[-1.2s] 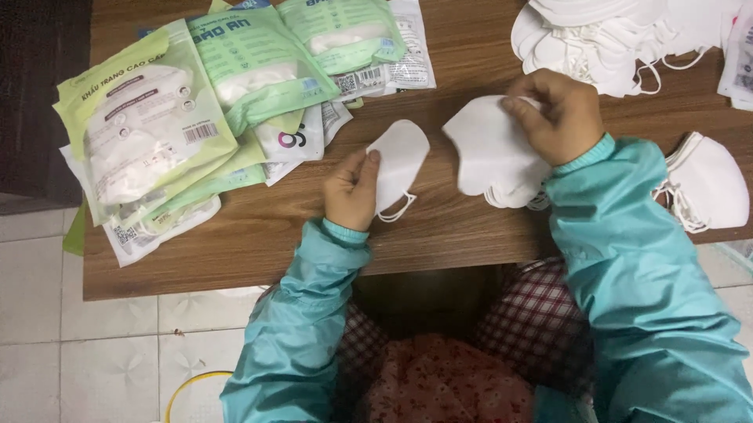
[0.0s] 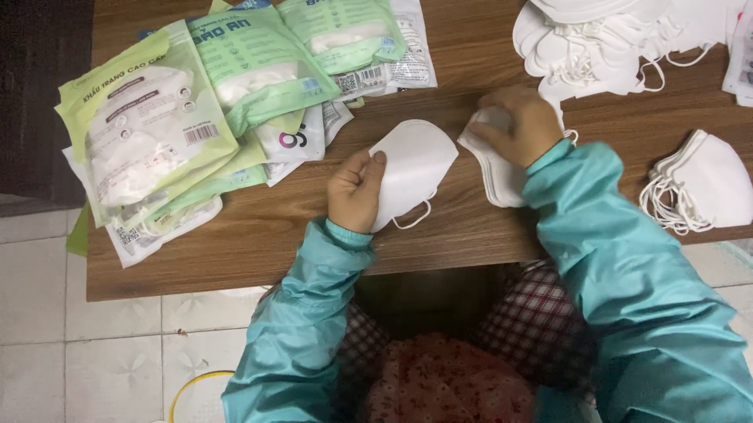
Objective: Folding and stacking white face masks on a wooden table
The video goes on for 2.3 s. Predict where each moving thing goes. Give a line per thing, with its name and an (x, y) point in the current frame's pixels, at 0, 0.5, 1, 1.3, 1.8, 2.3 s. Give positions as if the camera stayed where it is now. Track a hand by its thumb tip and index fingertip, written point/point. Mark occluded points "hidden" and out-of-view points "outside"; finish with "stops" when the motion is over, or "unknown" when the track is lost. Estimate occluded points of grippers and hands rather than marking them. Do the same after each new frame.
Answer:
white folded face mask: (508, 159) (508, 159) (508, 159) (508, 159) (509, 148) (506, 140)
right hand: (476, 125)/(483, 103) (492, 155)/(513, 83) (494, 150)/(515, 87) (506, 132)/(524, 87) (525, 108)/(526, 92) (520, 103)/(518, 84)

